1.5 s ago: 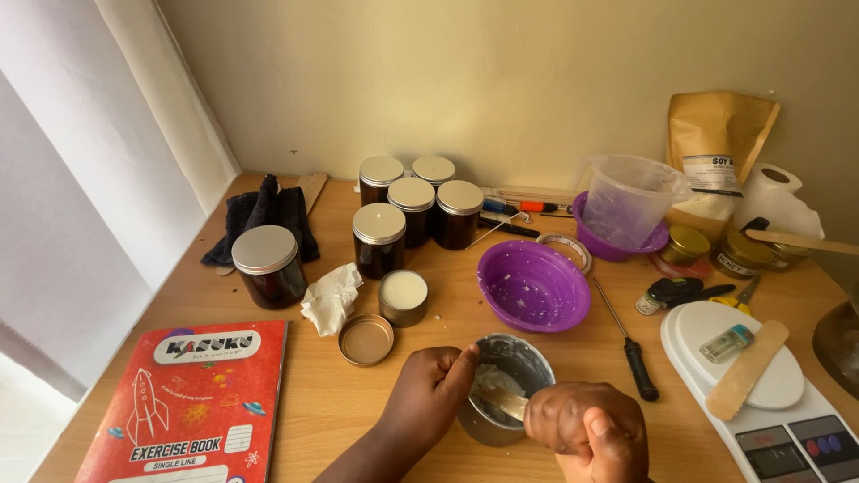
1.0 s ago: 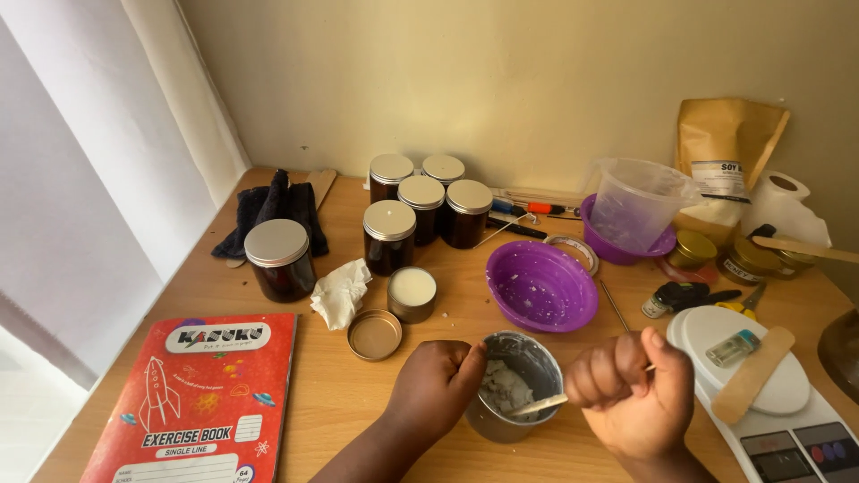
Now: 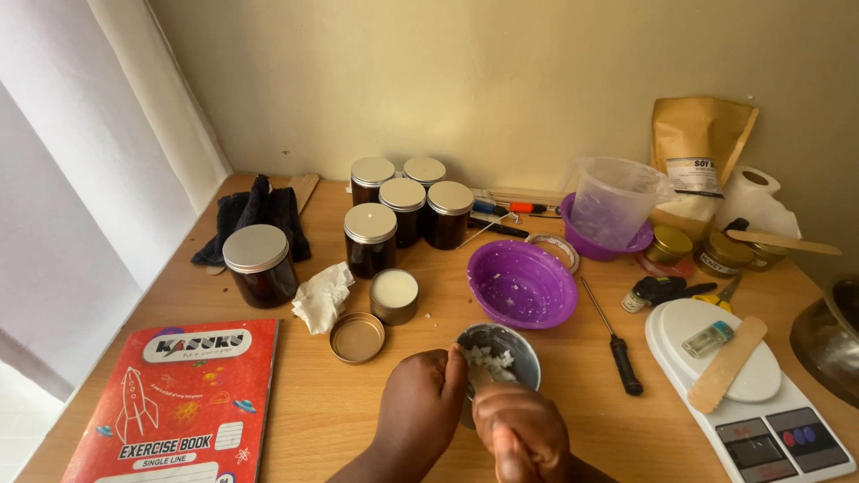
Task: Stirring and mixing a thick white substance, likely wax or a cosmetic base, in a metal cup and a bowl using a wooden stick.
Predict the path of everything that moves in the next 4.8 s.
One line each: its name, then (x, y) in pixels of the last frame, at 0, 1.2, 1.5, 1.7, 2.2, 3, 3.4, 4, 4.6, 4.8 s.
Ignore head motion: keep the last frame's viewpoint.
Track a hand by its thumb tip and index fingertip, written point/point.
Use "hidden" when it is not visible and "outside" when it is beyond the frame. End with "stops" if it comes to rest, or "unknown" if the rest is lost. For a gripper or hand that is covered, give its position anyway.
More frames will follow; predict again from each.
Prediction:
flat wooden stick: (483, 384) (526, 407) (517, 410) (508, 409) (502, 402) (524, 401) (511, 396) (506, 383) (512, 386) (516, 380)
left hand: (458, 347)/(442, 397) (468, 340)/(496, 343) (466, 342)/(493, 341) (465, 339)/(491, 339) (460, 339)/(488, 337) (459, 341)/(488, 350) stops
right hand: (496, 424)/(509, 456) (602, 361)/(602, 404) (593, 379)/(589, 420) (586, 394)/(580, 434) (576, 390)/(566, 428) (598, 357)/(591, 412) (577, 388)/(570, 432) (569, 388)/(552, 432) (573, 384)/(567, 422) (579, 376)/(569, 413)

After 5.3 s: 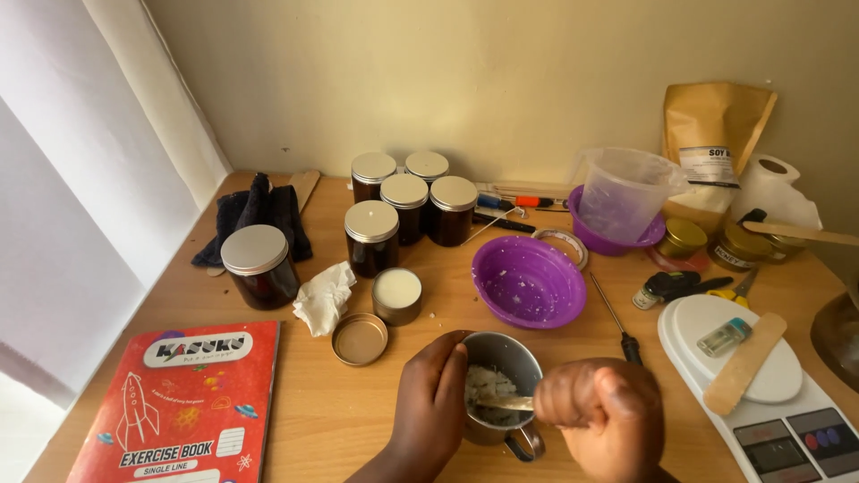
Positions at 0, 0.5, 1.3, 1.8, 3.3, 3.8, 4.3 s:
metal cup with handle: (498, 388) (497, 389) (492, 398) (485, 390) (488, 382) (513, 263) (515, 232)
flat wooden stick: (528, 404) (511, 393) (503, 423) (519, 388) (552, 381) (605, 314) (594, 282)
left hand: (461, 345)/(487, 357) (462, 348)/(488, 352) (466, 348)/(490, 354) (455, 343)/(482, 346) (471, 437)/(461, 437) (482, 307)/(481, 313) (489, 278)/(502, 280)
right hand: (606, 374)/(599, 426) (569, 395)/(560, 439) (582, 410)/(575, 451) (633, 428)/(574, 430) (523, 383)/(526, 369) (603, 339)/(607, 315) (608, 305)/(598, 283)

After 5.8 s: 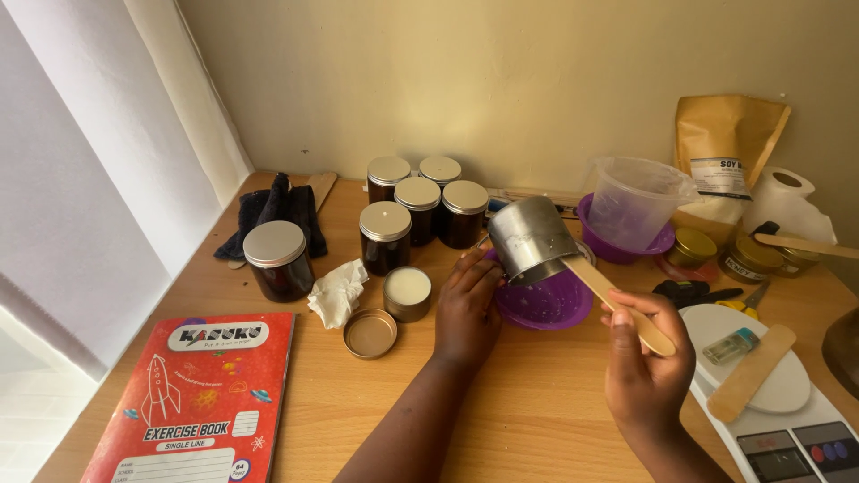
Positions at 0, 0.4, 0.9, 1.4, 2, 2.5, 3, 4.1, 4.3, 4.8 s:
metal cup with handle: (533, 239) (539, 243) (528, 236) (531, 240) (527, 238) (529, 242) (535, 242) (510, 235) (497, 236) (492, 236)
flat wooden stick: (613, 301) (618, 305) (603, 301) (596, 311) (601, 308) (617, 300) (614, 302) (605, 317) (619, 309) (622, 306)
left hand: (490, 279)/(506, 271) (488, 286)/(508, 276) (478, 289)/(497, 270) (482, 287)/(500, 274) (479, 286)/(498, 272) (479, 288)/(500, 272) (479, 293)/(503, 276) (472, 282)/(485, 271) (457, 273)/(468, 266) (451, 274)/(458, 262)
right hand: (622, 313)/(614, 299) (635, 314)/(620, 305) (619, 313)/(606, 303) (612, 321)/(598, 312) (614, 319)/(602, 313) (627, 310)/(621, 299) (619, 311)/(613, 298) (620, 324)/(613, 322) (637, 326)/(627, 313) (640, 348)/(635, 322)

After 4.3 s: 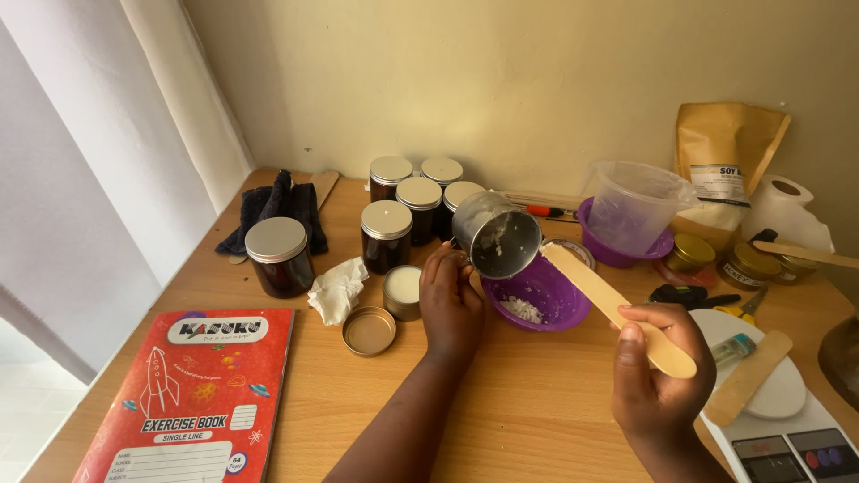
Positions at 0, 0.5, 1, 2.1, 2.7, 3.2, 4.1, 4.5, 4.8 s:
metal cup with handle: (497, 236) (492, 236) (480, 296) (456, 347) (462, 356) (460, 360) (460, 350) stops
flat wooden stick: (616, 310) (619, 307) (602, 371) (497, 398) (510, 391) (513, 388) (529, 351) (523, 355) (522, 358)
left hand: (457, 273)/(468, 265) (451, 273)/(458, 262) (422, 274)/(424, 291) (422, 304)/(387, 327) (425, 313)/(393, 331) (429, 317)/(393, 331) (422, 311)/(389, 328) stops
right hand: (634, 327)/(625, 314) (636, 349)/(632, 323) (653, 435)/(628, 386) (499, 418)/(499, 410) (527, 395)/(512, 412) (524, 394)/(499, 374) (565, 353)/(553, 336) (550, 354)/(564, 314) (561, 353)/(535, 346)

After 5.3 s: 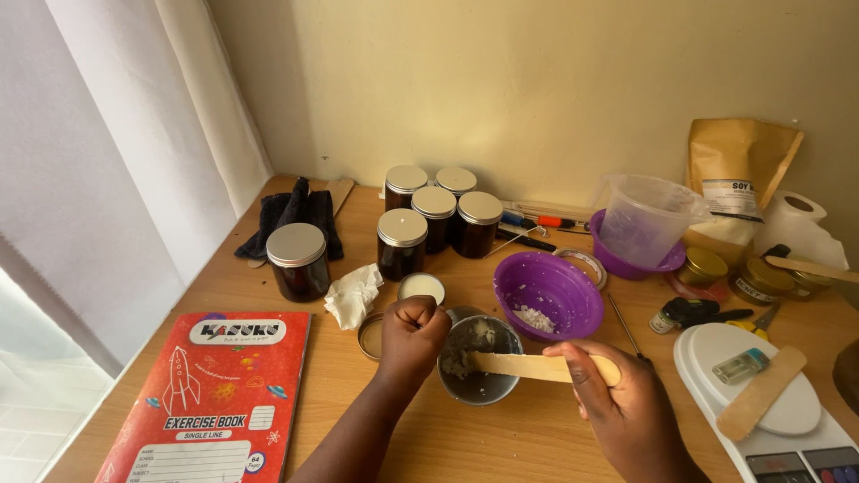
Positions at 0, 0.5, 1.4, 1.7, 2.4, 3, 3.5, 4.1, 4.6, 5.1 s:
metal cup with handle: (479, 356) (477, 353) (468, 341) (467, 331) (483, 361) (474, 356) (469, 348) (471, 325) (472, 338) (472, 340)
flat wooden stick: (542, 368) (537, 365) (509, 390) (496, 376) (528, 367) (533, 361) (519, 366) (509, 363) (507, 378) (482, 396)
right hand: (571, 355)/(545, 359) (571, 344)/(541, 354) (534, 387)/(500, 379) (519, 383)/(488, 368) (559, 362)/(516, 356) (572, 351)/(531, 349) (557, 352)/(517, 354) (540, 364)/(507, 348) (511, 407)/(507, 373) (480, 423)/(471, 389)

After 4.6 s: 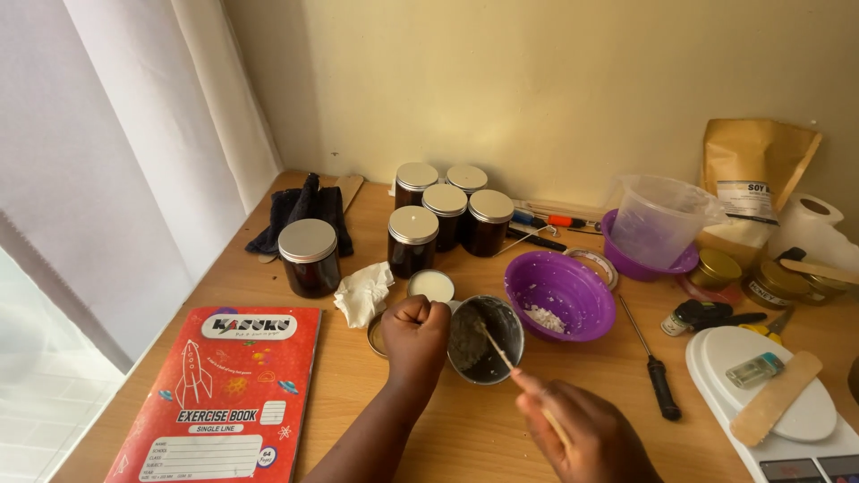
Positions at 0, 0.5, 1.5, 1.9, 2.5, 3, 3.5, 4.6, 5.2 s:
flat wooden stick: (521, 381) (494, 399) (500, 421) (506, 429) (514, 387) (521, 384) (519, 385) (526, 386) (537, 369)
right hand: (524, 411)/(520, 377) (491, 426)/(482, 392) (494, 429)/(484, 395) (501, 434)/(487, 402) (510, 408)/(505, 376) (518, 402)/(510, 368) (518, 402)/(512, 367) (530, 405)/(520, 373) (543, 386)/(549, 354)

